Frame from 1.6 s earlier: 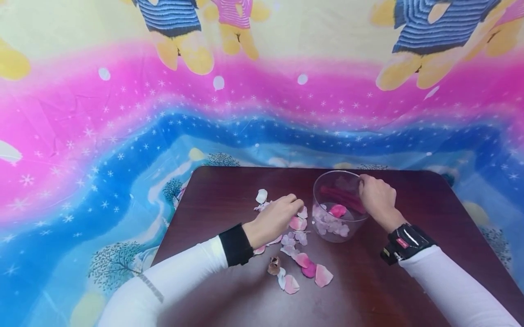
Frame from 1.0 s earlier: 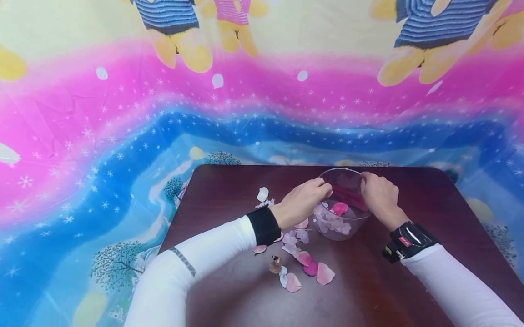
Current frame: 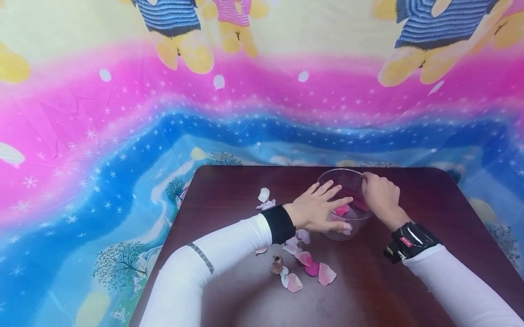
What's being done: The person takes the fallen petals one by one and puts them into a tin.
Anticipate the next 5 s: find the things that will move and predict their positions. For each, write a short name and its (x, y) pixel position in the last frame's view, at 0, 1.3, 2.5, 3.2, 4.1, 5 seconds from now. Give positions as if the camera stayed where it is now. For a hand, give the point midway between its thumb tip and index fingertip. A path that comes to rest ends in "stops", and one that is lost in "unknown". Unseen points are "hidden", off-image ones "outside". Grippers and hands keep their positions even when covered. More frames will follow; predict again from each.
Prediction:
lilac ruffled petal: (267, 205) hidden (270, 207) (270, 215) (271, 209) (280, 201)

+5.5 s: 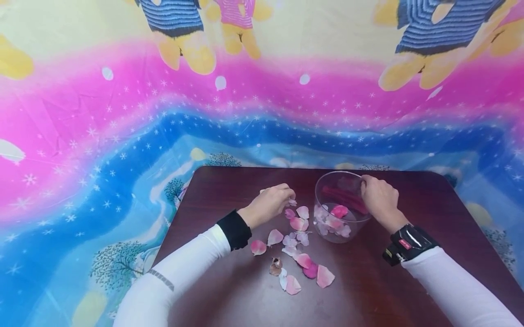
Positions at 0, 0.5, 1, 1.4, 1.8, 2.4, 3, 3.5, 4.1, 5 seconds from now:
lilac ruffled petal: (292, 203) (303, 206) (321, 209) (332, 203) (335, 198) (330, 206) stops
left hand: (292, 202) (306, 206) (322, 208) (333, 203) (335, 197) (349, 202) unknown

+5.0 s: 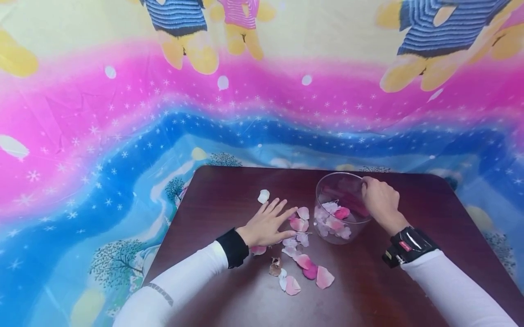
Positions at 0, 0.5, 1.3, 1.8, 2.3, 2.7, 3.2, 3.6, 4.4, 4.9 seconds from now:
rose pink petal with pale edge: (258, 249) (258, 249) (258, 249) (260, 250) (259, 252) (261, 254) (265, 243) (271, 233) (293, 220) (314, 217)
left hand: (296, 222) (284, 231) (267, 247) (261, 252) (260, 255) (259, 255) (264, 243) (271, 235) (294, 223) (313, 220)

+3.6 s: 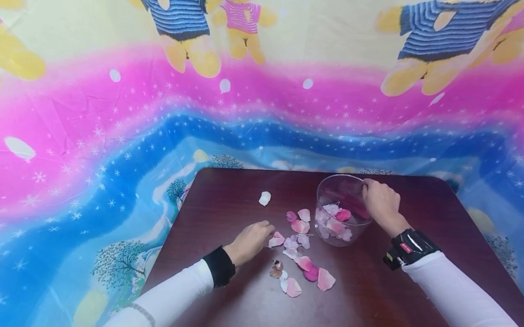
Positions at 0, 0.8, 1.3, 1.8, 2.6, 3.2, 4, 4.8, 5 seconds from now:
rose pink petal with pale edge: (272, 235) (293, 222) (314, 219) (331, 209) (342, 203) (337, 215) (331, 230) stops
left hand: (272, 237) (294, 225) (314, 222) (332, 215) (339, 203) (354, 212) unknown

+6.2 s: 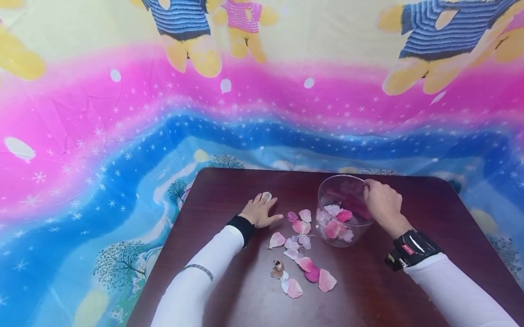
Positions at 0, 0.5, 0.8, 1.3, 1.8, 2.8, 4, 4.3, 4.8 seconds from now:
white petal: (266, 197) (266, 197) (265, 199) hidden hidden (279, 203) (315, 200) (324, 199) (331, 206)
left hand: (280, 207) (280, 211) (275, 214) (267, 217) (267, 219) (278, 207) (317, 203) (324, 203) (337, 207)

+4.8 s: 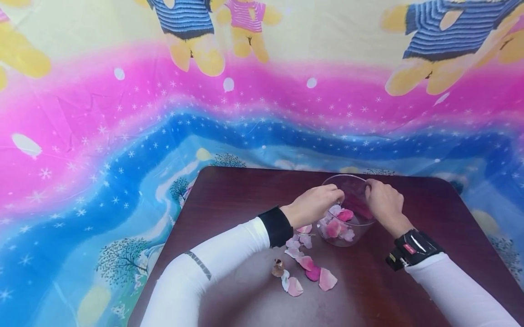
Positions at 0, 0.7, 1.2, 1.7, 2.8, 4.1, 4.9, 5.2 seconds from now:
white petal: (333, 205) (342, 214) stops
left hand: (339, 206) (353, 213) unknown

